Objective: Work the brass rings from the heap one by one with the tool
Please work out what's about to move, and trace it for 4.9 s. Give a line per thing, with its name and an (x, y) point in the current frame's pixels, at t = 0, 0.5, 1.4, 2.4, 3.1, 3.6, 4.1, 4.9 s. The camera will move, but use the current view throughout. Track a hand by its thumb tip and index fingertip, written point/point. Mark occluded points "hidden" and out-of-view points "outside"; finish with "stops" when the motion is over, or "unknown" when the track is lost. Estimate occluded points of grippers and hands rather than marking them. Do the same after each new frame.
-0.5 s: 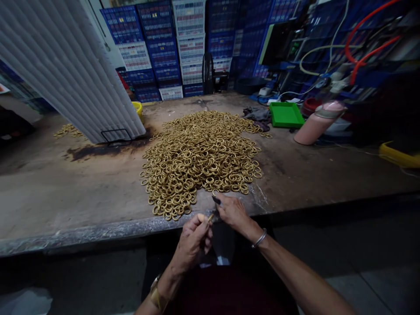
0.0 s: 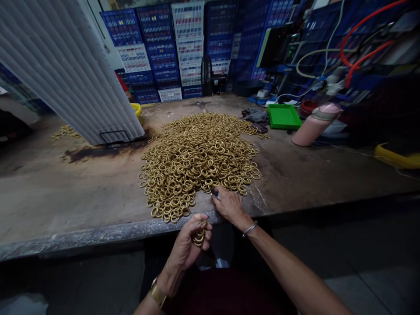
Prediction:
small dark pliers: (215, 193) (220, 201) (215, 206) (209, 216) (193, 196) (214, 194) (216, 205) (221, 200)
bunch of linked brass rings: (199, 236) (200, 227) (202, 222) (202, 221) (200, 220) (198, 219) (201, 216) (207, 216)
brass ring: (214, 190) (212, 206) (206, 215) (205, 216) hidden hidden hidden hidden
brass ring: hidden hidden hidden hidden hidden (206, 195) (206, 208) (210, 211)
right hand: (214, 196)/(216, 192) (214, 203)/(212, 203) (206, 209)/(208, 216) (213, 218)/(208, 217) (200, 202)/(195, 198) (211, 196)/(209, 194) (210, 204)/(208, 205) (210, 206)/(211, 207)

